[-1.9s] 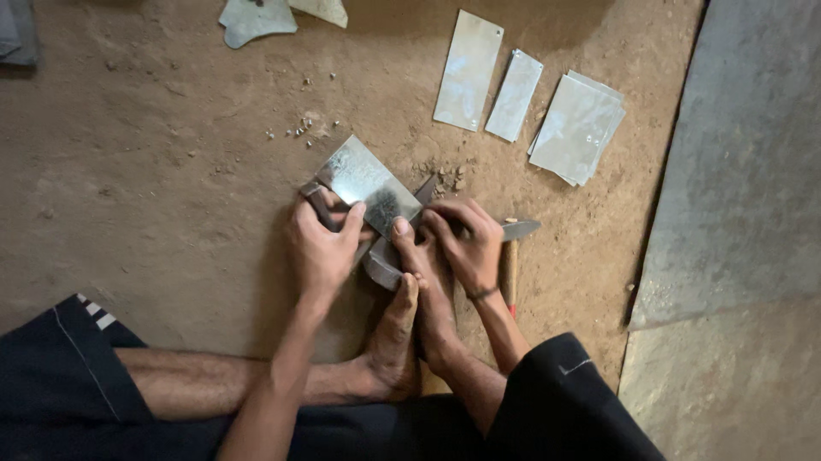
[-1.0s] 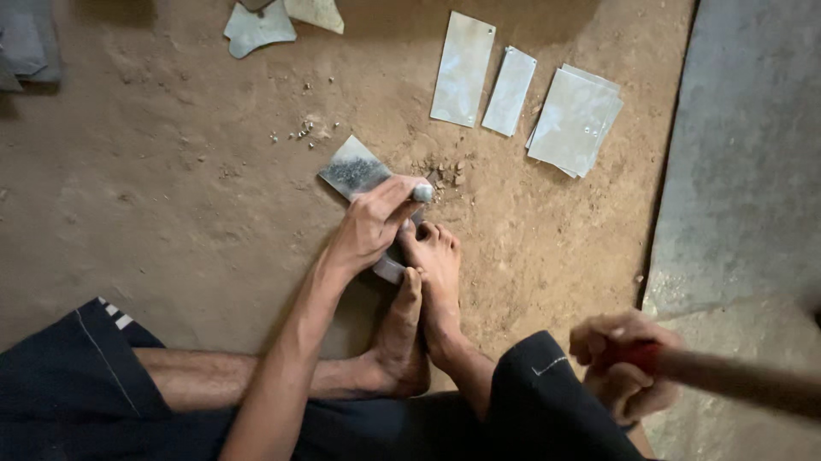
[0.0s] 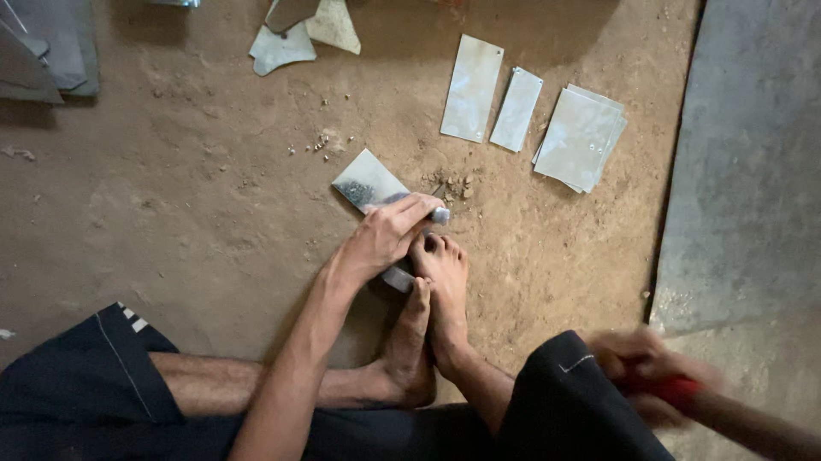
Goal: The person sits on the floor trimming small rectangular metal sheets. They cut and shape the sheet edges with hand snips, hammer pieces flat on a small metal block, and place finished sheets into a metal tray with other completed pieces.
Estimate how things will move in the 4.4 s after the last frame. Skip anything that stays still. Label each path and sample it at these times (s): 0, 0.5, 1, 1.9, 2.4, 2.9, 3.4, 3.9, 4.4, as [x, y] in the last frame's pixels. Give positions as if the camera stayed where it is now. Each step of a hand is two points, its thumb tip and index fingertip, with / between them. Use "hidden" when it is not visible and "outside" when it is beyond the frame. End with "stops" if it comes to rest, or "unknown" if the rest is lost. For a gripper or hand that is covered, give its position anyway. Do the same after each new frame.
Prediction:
hammer with red-gripped wooden handle: [738, 420] [544, 281] [766, 397] [514, 259] [507, 243] stops
steel punch: [437, 215] [440, 218] [394, 191] [340, 223] [272, 195] [234, 201] [283, 210] [372, 183] [385, 194]
long rectangular metal sheet: [372, 187] [372, 187] [372, 187] [381, 197] [331, 181] [253, 202] [276, 199] [391, 190] [413, 208]
left hand: [426, 223]/[438, 202] [417, 228]/[439, 205] [409, 202]/[416, 189] [375, 217]/[344, 206] [309, 185]/[298, 183] [306, 190]/[258, 189] [333, 193]/[274, 186] [414, 206]/[378, 157] [406, 206]/[393, 179]
right hand: [413, 263]/[416, 247] [411, 268]/[414, 246] [412, 260]/[412, 243] [413, 253]/[412, 258] [438, 176]/[435, 151] [371, 147]/[364, 133] [359, 99]/[358, 89] [437, 223]/[439, 211] [440, 221]/[442, 212]

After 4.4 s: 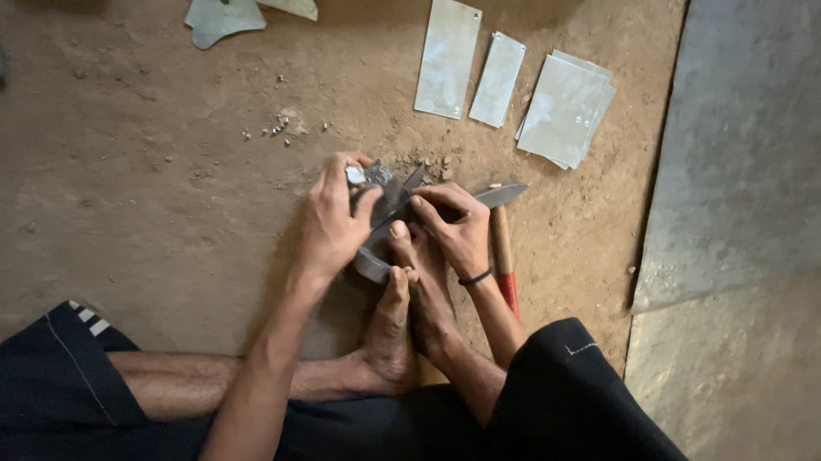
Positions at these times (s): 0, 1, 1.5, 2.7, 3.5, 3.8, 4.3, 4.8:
hammer with red-gripped wooden handle: [502, 241] [502, 241] [500, 253] [746, 361] [739, 390] [496, 233] [474, 243] [510, 233]
steel punch: [355, 177] [315, 160] [404, 182] [419, 197] [316, 195] [314, 185] [331, 191] [327, 198]
long rectangular metal sheet: [382, 195] [339, 207] [339, 207] [339, 207] [358, 206] [358, 204] [365, 204] [418, 149]
left hand: [380, 188]/[363, 160] [365, 170]/[344, 158] [402, 194]/[403, 170] [409, 208]/[419, 184] [343, 208]/[304, 183] [345, 203]/[304, 182] [346, 205]/[316, 181] [388, 186]/[355, 201]
right hand: [417, 202]/[419, 193] [442, 207]/[445, 196] [398, 242]/[398, 220] [385, 264]/[392, 225] [389, 244]/[388, 215] [391, 237]/[392, 222] [396, 228]/[398, 234] [428, 216]/[439, 178]

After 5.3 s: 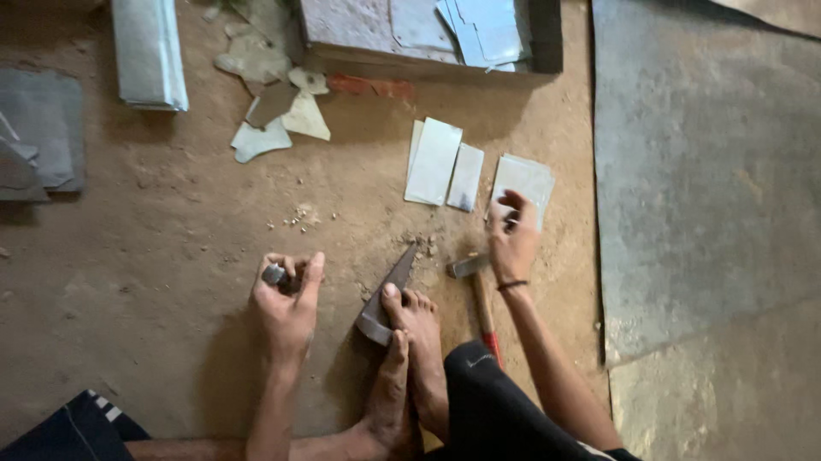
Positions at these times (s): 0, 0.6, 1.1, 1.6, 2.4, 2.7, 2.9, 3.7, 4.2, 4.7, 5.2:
steel punch: [275, 275] [247, 236] [262, 273] [260, 269] [257, 232] [258, 231] [261, 231] [256, 225] [214, 207] [177, 184] [164, 169]
bunch of small square metal sheets: hidden outside outside outside outside outside outside outside outside [215, 158] [210, 165]
left hand: [319, 257]/[303, 269] [254, 232]/[245, 218] [285, 271]/[271, 257] [279, 260]/[263, 250] [265, 228]/[254, 211] [266, 222]/[255, 211] [263, 224]/[255, 212] [258, 219]/[251, 203] [239, 194]/[221, 199] [250, 178]/[224, 158] [243, 166]/[224, 157]
right hand: [492, 205]/[504, 192] [539, 7]/outside outside outside outside outside outside outside outside [287, 140]/[289, 128] [279, 145]/[271, 119]

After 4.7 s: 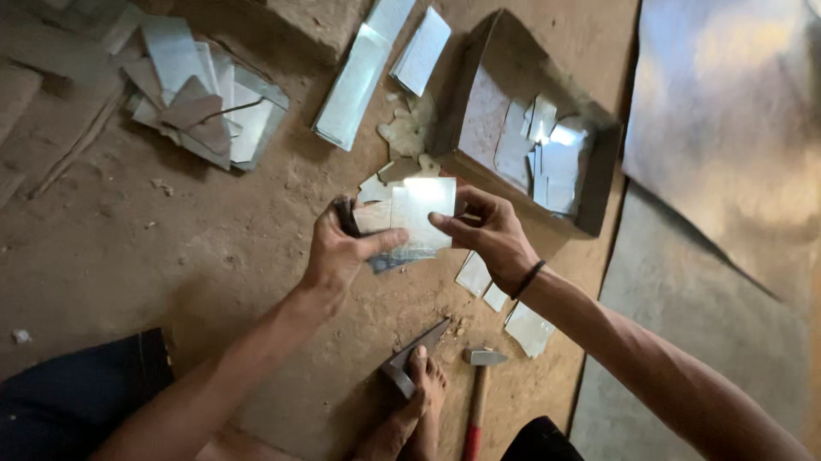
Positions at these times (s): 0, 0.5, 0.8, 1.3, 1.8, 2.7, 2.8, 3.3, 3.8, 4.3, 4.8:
steel punch: [345, 215] [339, 200] [330, 197] [327, 197] [328, 200] [345, 212] [345, 212] [345, 213] [307, 199] [301, 198] [296, 197]
bunch of small square metal sheets: [410, 220] [405, 217] [398, 218] [389, 220] [383, 225] [364, 251] [367, 264] [365, 262] [345, 234] [336, 229] [336, 231]
left hand: [400, 234]/[384, 212] [394, 223]/[381, 210] [386, 218]/[363, 206] [374, 220]/[352, 209] [371, 227]/[351, 207] [366, 244]/[380, 217] [367, 249]/[380, 219] [354, 219]/[369, 216] [324, 203]/[335, 202] [286, 186]/[307, 200] [263, 175]/[306, 203]
right hand: [437, 221]/[434, 211] [432, 222]/[424, 199] [421, 222]/[416, 199] [407, 217]/[422, 215] [402, 220]/[403, 210] [380, 294]/[362, 205] [380, 289]/[350, 212] [383, 288]/[339, 229] [364, 290]/[368, 191] [345, 274]/[358, 183] [349, 248]/[365, 205]

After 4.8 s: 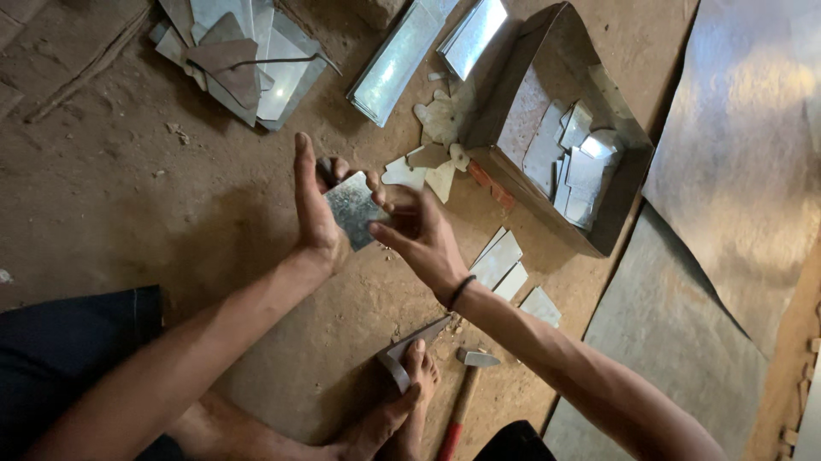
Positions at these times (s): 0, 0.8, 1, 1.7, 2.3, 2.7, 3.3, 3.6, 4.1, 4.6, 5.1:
hammer with red-gripped wooden handle: [466, 396] [466, 396] [466, 396] [466, 396] [466, 396] [466, 396] [466, 396] [466, 396] [553, 440] outside [518, 444]
steel punch: [326, 170] [344, 190] [335, 194] [325, 244] [359, 304] [359, 308] [360, 312] [346, 270] [431, 336] [431, 325] [433, 329]
bunch of small square metal sheets: [355, 210] [400, 209] [392, 216] [385, 258] [413, 321] [412, 326] [413, 327] [439, 320] stops
left hand: [296, 141]/[334, 179] [387, 207]/[360, 186] [381, 211]/[354, 189] [366, 250]/[342, 234] [385, 319]/[370, 306] [384, 324]/[370, 308] [387, 326]/[373, 316] [376, 278]/[363, 287] [422, 341]/[434, 329] [422, 334]/[435, 320] [424, 330]/[436, 325]
right hand: [371, 233]/[392, 189] [414, 231]/[418, 224] [481, 294]/[478, 267] [413, 273]/[414, 265] [415, 347]/[422, 343] [419, 351]/[422, 345] [421, 352]/[424, 348] [377, 358]/[378, 359] [384, 372]/[391, 355] [384, 365]/[390, 347] [385, 361]/[389, 346]

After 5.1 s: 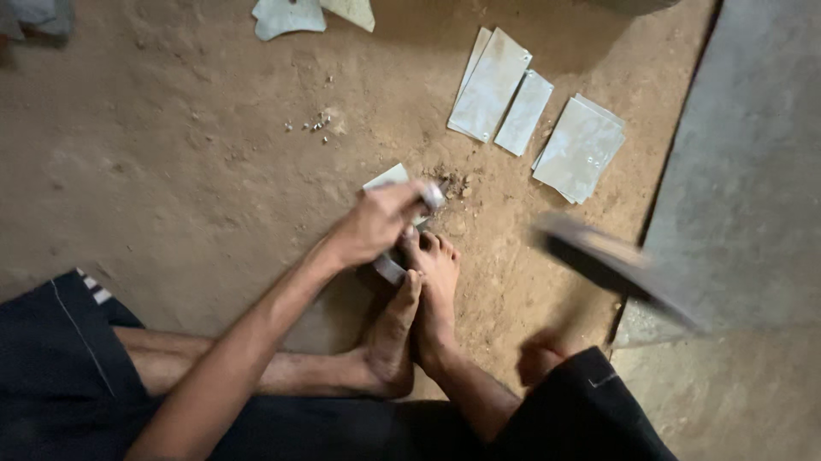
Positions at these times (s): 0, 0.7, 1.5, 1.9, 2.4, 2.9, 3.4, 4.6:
hammer with red-gripped wooden handle: [590, 295] [528, 286] [513, 239] [513, 239] [513, 239] [513, 239] [513, 239] [514, 282]
steel punch: [430, 199] [344, 176] [214, 138] [235, 144] [374, 178] [400, 187] [355, 145] [441, 211]
bunch of small square metal sheets: [391, 184] [396, 200] [243, 163] [218, 147] [397, 207] [427, 212] [423, 201] [423, 201]
left hand: [418, 203]/[434, 193] [371, 188]/[346, 176] [241, 132]/[236, 129] [317, 157]/[257, 148] [390, 187]/[373, 173] [408, 204]/[396, 183] [377, 154]/[375, 153] [426, 213]/[442, 193]
right hand: [406, 250]/[407, 232] [403, 255]/[401, 235] [365, 167]/[355, 147] [342, 150]/[345, 138] [433, 224]/[438, 217] [430, 226]/[434, 219] [432, 225]/[437, 219] [408, 253]/[410, 240]

